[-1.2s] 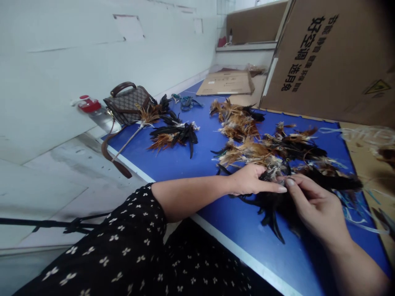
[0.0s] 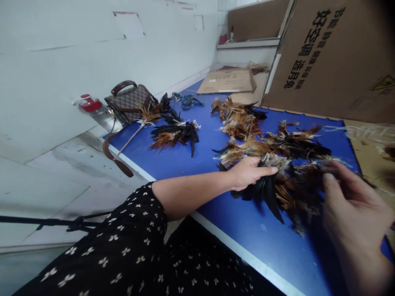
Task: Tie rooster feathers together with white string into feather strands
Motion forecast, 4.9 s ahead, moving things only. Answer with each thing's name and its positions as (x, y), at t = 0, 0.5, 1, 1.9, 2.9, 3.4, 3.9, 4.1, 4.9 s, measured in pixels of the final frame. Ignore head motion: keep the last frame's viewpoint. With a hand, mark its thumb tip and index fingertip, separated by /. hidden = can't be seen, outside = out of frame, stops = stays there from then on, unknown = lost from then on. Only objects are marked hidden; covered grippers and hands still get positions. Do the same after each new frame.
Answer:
bunch of black rooster feathers: (265, 183) (273, 198) (277, 198) (267, 194) (251, 181) (256, 185) (257, 182) (257, 183) (253, 175)
long black feather: (345, 181) (345, 181) (345, 181) (345, 181) (345, 181) (318, 183) (297, 184) (291, 182) (343, 164)
left hand: (288, 173)/(269, 172) (301, 199)/(282, 192) (296, 186)/(275, 191) (295, 180)/(277, 183) (267, 148)/(262, 159) (278, 157)/(272, 166) (277, 148)/(274, 161) (276, 152)/(271, 163) (276, 145)/(268, 154)
right hand: (324, 173)/(335, 160) (292, 180)/(290, 177) (292, 182)/(288, 179) (302, 181)/(293, 177) (302, 187)/(293, 189) unknown

